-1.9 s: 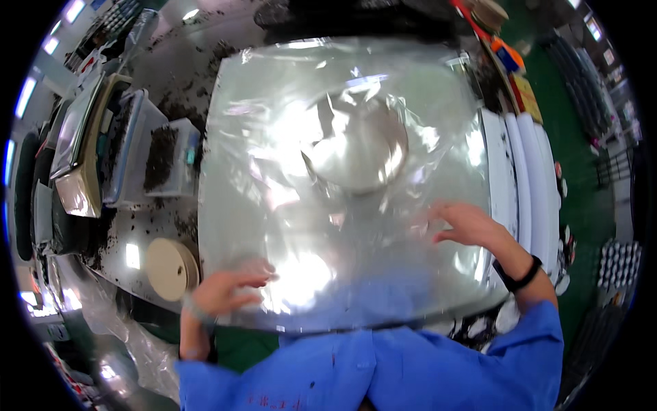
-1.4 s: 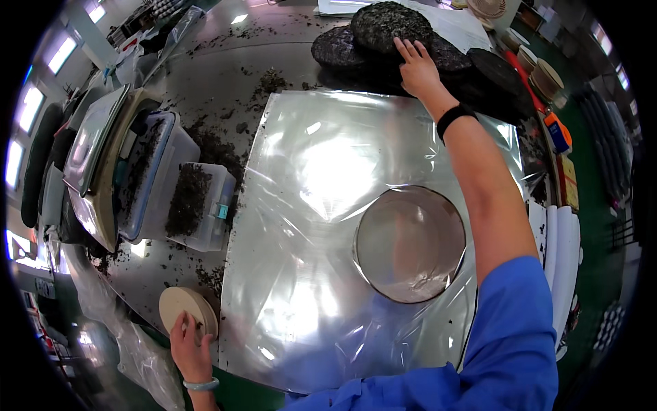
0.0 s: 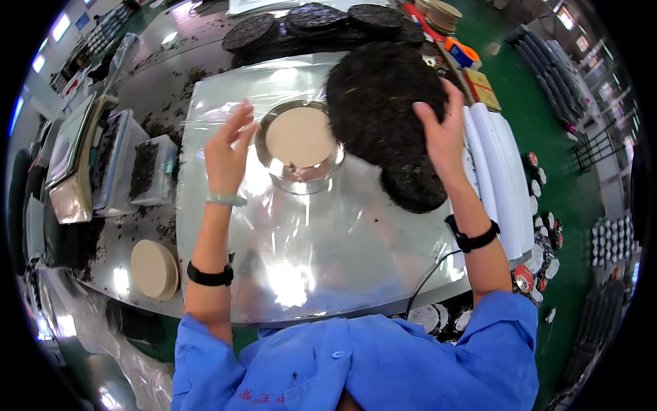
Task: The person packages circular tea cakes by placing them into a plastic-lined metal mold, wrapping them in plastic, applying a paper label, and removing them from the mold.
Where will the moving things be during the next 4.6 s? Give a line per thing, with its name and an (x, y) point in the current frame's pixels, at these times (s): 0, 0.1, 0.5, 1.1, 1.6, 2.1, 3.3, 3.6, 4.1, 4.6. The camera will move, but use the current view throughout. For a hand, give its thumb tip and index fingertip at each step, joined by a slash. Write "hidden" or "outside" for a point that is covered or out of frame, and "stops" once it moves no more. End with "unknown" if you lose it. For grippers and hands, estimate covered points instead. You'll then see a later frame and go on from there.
clear plastic wrapping sheet: (318, 185) (318, 185) (316, 184) (309, 184) (300, 190) (306, 196) stops
dark round tea cake: (385, 103) (318, 128) (307, 143) (302, 168) (292, 187) (300, 201) (300, 201) (300, 201) hidden hidden
dark round tea cake: (414, 182) (414, 182) (414, 182) (414, 182) (414, 182) (407, 187) (263, 182) (262, 156) (285, 180) (297, 183)
left hand: (254, 125)/(248, 106) (258, 121)/(250, 96) (296, 175)/(282, 119) (298, 205)/(291, 166) (317, 217)/(334, 181) (270, 173)/(268, 145) (246, 173)/(220, 128) (284, 167)/(215, 119) (278, 187)/(273, 149) (277, 189)/(279, 156)
right hand: (418, 103)/(437, 77) (351, 116)/(366, 89) (331, 172)/(312, 110) (296, 189)/(306, 165) (366, 110)/(366, 112) (426, 171)/(439, 167) (313, 139)/(310, 129) (299, 182)/(298, 145) (318, 165)/(322, 132) (304, 215)/(297, 190)

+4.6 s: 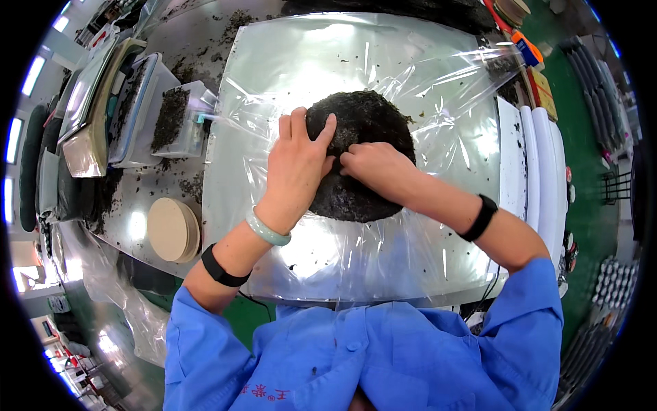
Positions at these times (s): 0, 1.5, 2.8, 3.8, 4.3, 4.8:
clear plastic wrapping sheet: (351, 175) (353, 174) (366, 169) (363, 140) (362, 148) (340, 163)
left hand: (327, 158)/(335, 121) (224, 135)/(225, 124) (366, 197)/(343, 181) (375, 184)/(384, 145) (374, 190)/(379, 154) (339, 160)/(299, 111)
right hand: (352, 190)/(348, 161) (346, 201)/(327, 169) (473, 280)/(484, 248) (374, 185)/(383, 184) (390, 143)/(385, 108) (352, 205)/(359, 153)

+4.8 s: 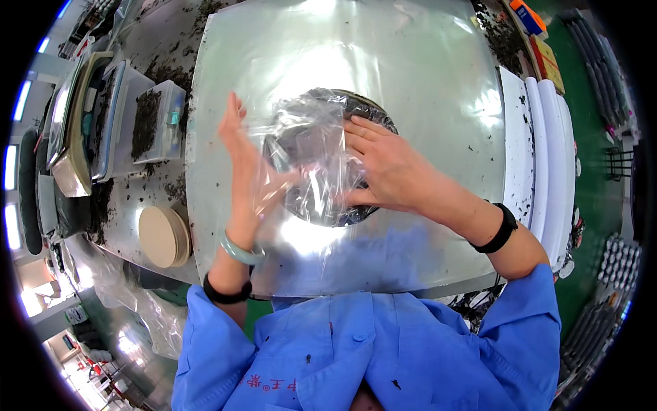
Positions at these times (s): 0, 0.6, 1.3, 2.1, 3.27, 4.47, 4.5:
clear plastic wrapping sheet: (318, 154) (328, 155) (331, 156) (336, 158) stops
round white printed label: hidden hidden hidden hidden (566, 221) (336, 156) (337, 157)
curled white label backing sheets: (551, 164) (551, 164) (551, 164) (542, 172) (546, 176) (556, 179) (556, 179)
left hand: (315, 152)/(263, 102) (326, 166)/(331, 124) (319, 178)/(323, 153) (303, 166)/(306, 146) (309, 164)/(310, 141) (270, 160)/(247, 126) (258, 153)/(230, 121)
right hand: (336, 199)/(341, 139) (341, 145)/(346, 130) (406, 207)/(411, 173) (547, 227)/(562, 231) (569, 247)/(567, 248) (311, 200)/(296, 143) (309, 204)/(294, 145)

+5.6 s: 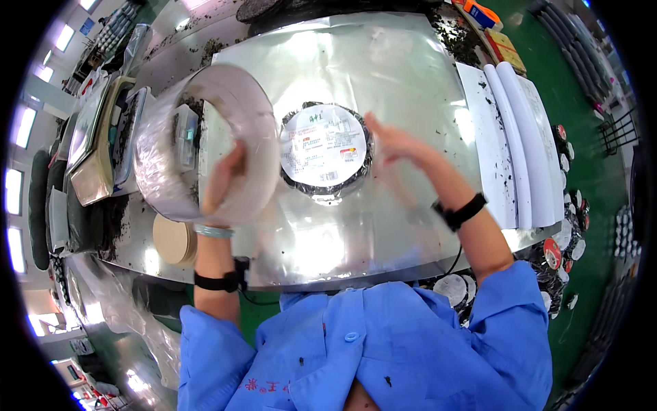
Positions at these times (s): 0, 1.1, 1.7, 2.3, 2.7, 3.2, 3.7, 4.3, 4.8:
round metal ring mold: (206, 146) (334, 162) (322, 110) stops
dark round tea cake: hidden hidden hidden outside outside (441, 113) (451, 39) (318, 106) (322, 120)
dark round tea cake: hidden hidden hidden outside outside (433, 133) (435, 123) stops
tan cardboard disc: (171, 237) (171, 237) (171, 237) (174, 236) (175, 236) (174, 208) (320, 102) hidden hidden
left hand: (242, 145)/(258, 145) (275, 220)/(271, 218) (281, 225)/(279, 228) (193, 253)/(173, 232) (193, 245)/(174, 228) (182, 151)/(184, 132) (302, 122)/(307, 106) (316, 151)/(296, 101) (310, 155)/(305, 127)
right hand: (364, 122)/(376, 131) (377, 210)/(386, 191) (362, 243)/(347, 211) (348, 10)/outside (362, 3)/outside (447, 183)/(448, 154) (472, 63)/(477, 47) (350, 144)/(326, 83) (333, 146)/(332, 115)

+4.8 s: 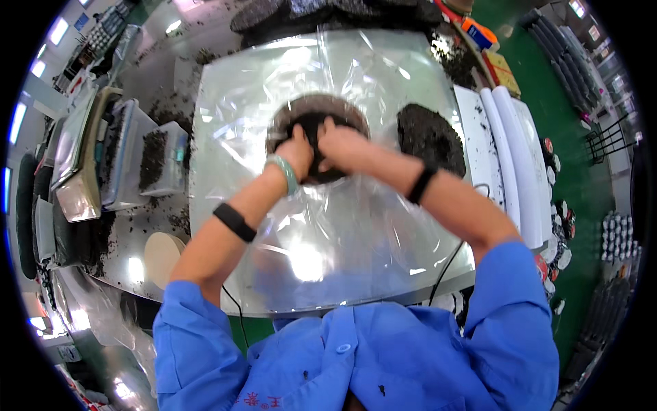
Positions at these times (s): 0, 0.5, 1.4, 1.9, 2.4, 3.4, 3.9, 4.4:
clear plastic wrapping sheet: (323, 170) (318, 171) (322, 186) (322, 186) (322, 186) (322, 186) (313, 201) (324, 189)
dark round tea cake: (318, 146) (320, 173) (313, 187) hidden hidden hidden hidden hidden
dark round tea cake: (431, 144) (431, 144) (394, 106) (311, 168) (314, 172) (309, 172) (310, 164) (319, 162)
left hand: (303, 179)/(298, 150) (235, 125)/(227, 124) (301, 136)/(250, 87) (285, 172)/(258, 119) (293, 177)/(287, 144) (226, 200)/(220, 194) (323, 311)/(336, 276) (324, 217)/(303, 182)
right hand: (327, 172)/(327, 139) (297, 210)/(286, 174) (437, 114)/(446, 89) (339, 141)/(346, 116) (317, 189)/(316, 174) (299, 220)/(278, 176) (301, 213)/(281, 172) (307, 208)/(290, 174)

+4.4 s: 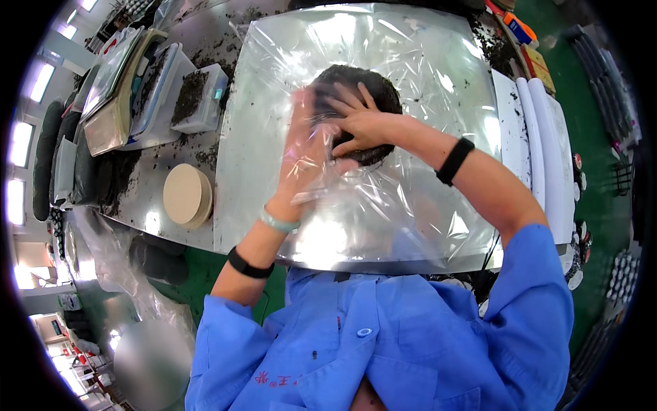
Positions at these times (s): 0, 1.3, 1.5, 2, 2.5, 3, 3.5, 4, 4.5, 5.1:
round metal ring mold: (351, 121) (351, 121) (351, 121) (351, 121) (351, 121) (351, 121) (351, 121) (351, 121) (351, 121) (340, 135)
clear plastic wrapping sheet: (354, 139) (345, 99) (335, 118) (348, 141) (342, 136) stops
dark round tea cake: (352, 114) (341, 133) stops
round white printed label: hidden hidden hidden hidden hidden hidden (558, 161) (595, 142) (344, 130) (338, 135)
curled white label backing sheets: (548, 154) (548, 154) (548, 154) (548, 154) (548, 154) (550, 166) (528, 154) (545, 146) stops
left hand: (353, 155)/(336, 119) (355, 136)/(365, 102) (347, 142)/(344, 123) (327, 130)/(338, 121) (336, 144)/(344, 123) (324, 138)/(330, 123) (317, 143)/(324, 125) (334, 149)/(344, 128) (337, 155)/(343, 142) (321, 151)/(299, 119)
right hand: (335, 156)/(322, 123) (378, 60)/(372, 55) (348, 125)/(339, 100) (346, 146)/(359, 120) (342, 124)/(342, 108) (575, 203)/(573, 205) (545, 167)/(548, 165) (595, 158)/(594, 152) (371, 172)/(368, 130) (329, 165)/(307, 133)

